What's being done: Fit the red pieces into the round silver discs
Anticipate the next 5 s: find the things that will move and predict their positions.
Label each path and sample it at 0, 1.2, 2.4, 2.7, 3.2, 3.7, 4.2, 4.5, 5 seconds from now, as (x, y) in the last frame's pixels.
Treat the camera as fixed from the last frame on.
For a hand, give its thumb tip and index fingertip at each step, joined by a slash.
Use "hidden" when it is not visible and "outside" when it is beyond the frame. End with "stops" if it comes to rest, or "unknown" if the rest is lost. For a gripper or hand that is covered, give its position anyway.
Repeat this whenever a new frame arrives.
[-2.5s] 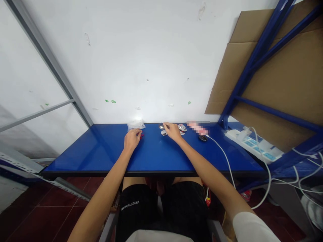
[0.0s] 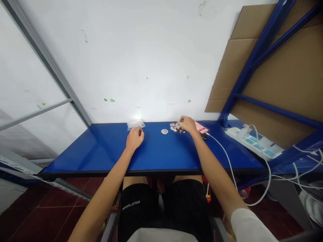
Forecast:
round silver disc: (165, 132) (164, 128) (159, 125) (159, 125) (158, 125) (158, 126) (176, 120) (178, 125) hidden
small red piece: hidden (145, 129) (158, 124) (158, 125) (157, 125) (157, 126) hidden hidden hidden
left hand: (141, 132)/(143, 133) (145, 132)/(147, 131) (158, 125)/(159, 127) (158, 126)/(159, 130) (159, 126)/(159, 127) (160, 127)/(159, 129) (153, 125)/(155, 125) (150, 127)/(152, 127) (140, 130)/(142, 131)
right hand: (179, 123)/(179, 123) (166, 129)/(162, 127) (161, 127)/(156, 123) (160, 126)/(158, 124) (160, 125)/(158, 125) (160, 126)/(158, 127) (177, 118)/(176, 119) (181, 123)/(179, 122) (165, 134)/(163, 131)

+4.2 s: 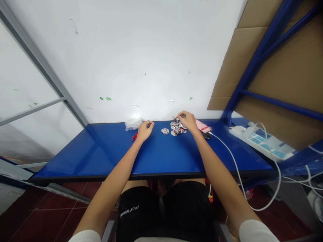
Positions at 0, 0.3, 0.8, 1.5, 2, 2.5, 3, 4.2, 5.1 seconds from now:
round silver disc: (165, 131) (165, 131) (164, 131) (166, 122) (163, 123) (162, 123) (160, 125) (161, 130) hidden
small red piece: hidden hidden hidden hidden (135, 129) (144, 123) (158, 125) hidden hidden
left hand: (152, 125)/(155, 125) (149, 126)/(151, 126) (138, 130)/(140, 131) (138, 135)/(139, 136) (136, 130)/(137, 129) (147, 125)/(146, 125) (158, 126)/(159, 126) (160, 130)/(160, 130) (139, 133)/(136, 133)
right hand: (178, 117)/(177, 117) (182, 122)/(180, 121) (165, 134)/(163, 131) (168, 121)/(166, 120) (166, 121)/(162, 123) (165, 121)/(162, 124) (160, 123)/(158, 125) (165, 126)/(162, 127) (166, 131)/(166, 129)

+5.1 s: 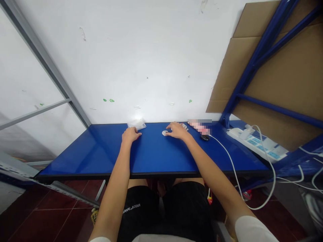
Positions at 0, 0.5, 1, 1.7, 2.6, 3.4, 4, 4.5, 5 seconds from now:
round silver disc: (165, 132) (167, 127) (156, 127) (158, 128) (157, 128) (158, 129) (170, 124) hidden hidden
small red piece: hidden (144, 124) (154, 126) (157, 128) (156, 128) hidden hidden hidden hidden
left hand: (141, 134)/(138, 134) (146, 126)/(146, 127) (155, 128)/(156, 129) (156, 129)/(157, 132) (158, 129)/(157, 129) (157, 128)/(157, 128) (150, 126)/(152, 123) (139, 137)/(138, 137) (143, 132)/(142, 132)
right hand: (167, 133)/(167, 130) (168, 126)/(169, 128) (158, 129)/(156, 131) (159, 130)/(157, 129) (158, 129)/(156, 129) (160, 129)/(158, 129) (173, 123)/(172, 123) (169, 131)/(169, 127) unknown

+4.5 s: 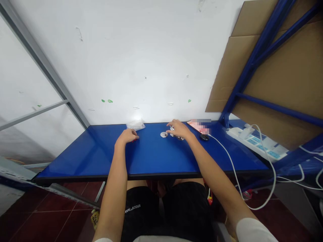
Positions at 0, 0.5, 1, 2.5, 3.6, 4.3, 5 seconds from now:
round silver disc: (164, 134) (160, 130) (157, 126) (161, 128) hidden hidden hidden
round silver disc: hidden (163, 135) (163, 135) (163, 135) hidden (157, 127) (156, 127)
small red piece: hidden (141, 130) (155, 126) hidden hidden hidden hidden
small red piece: hidden hidden hidden hidden (139, 126) (155, 126) (155, 126)
left hand: (138, 138)/(137, 137) (142, 132)/(141, 133) (156, 128)/(156, 127) (157, 130)/(159, 128) (141, 128)/(142, 129) (155, 128)/(156, 130) (155, 128)/(156, 129)

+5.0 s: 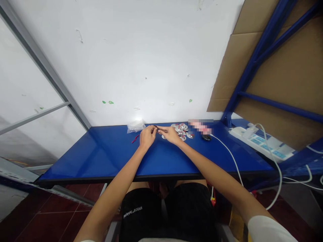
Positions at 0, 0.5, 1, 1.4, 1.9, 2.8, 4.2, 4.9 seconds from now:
round silver disc: (157, 128) (158, 131) (158, 133) (159, 131) (167, 126) hidden hidden hidden
round silver disc: (164, 137) (164, 137) (164, 137) (164, 137) (164, 137) (165, 136) (156, 129) (158, 130)
small red piece: hidden hidden hidden hidden hidden (146, 130) (155, 127) (157, 129)
left hand: (156, 129)/(157, 130) (159, 130)/(158, 134) (158, 133)/(159, 136) (158, 132)/(158, 133) (153, 129)/(153, 124) (148, 131)/(147, 132) (155, 129)/(156, 129) (156, 130)/(157, 129)
right hand: (158, 132)/(155, 127) (159, 131)/(157, 130) (159, 132)/(158, 133) (161, 131)/(159, 132) (170, 125)/(170, 125) (166, 138)/(165, 136) (157, 131)/(153, 130) (158, 130)/(156, 131)

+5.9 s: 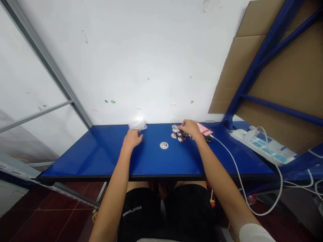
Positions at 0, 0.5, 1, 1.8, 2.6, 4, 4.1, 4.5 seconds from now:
round silver disc: (164, 145) (163, 145) (160, 133) (158, 129) (159, 131) (159, 132) stops
small red piece: (138, 137) (142, 133) (145, 130) (156, 128) (157, 130) hidden hidden hidden
left hand: (143, 135)/(142, 135) (137, 139)/(136, 139) (147, 133)/(147, 133) (156, 129)/(158, 130) (157, 132)/(159, 133) stops
right hand: (181, 126)/(182, 125) (166, 148)/(163, 144) (162, 134)/(160, 134) (157, 132)/(154, 128) (160, 131)/(157, 130) (160, 132)/(159, 133) (161, 132)/(160, 133) (162, 132)/(162, 132)

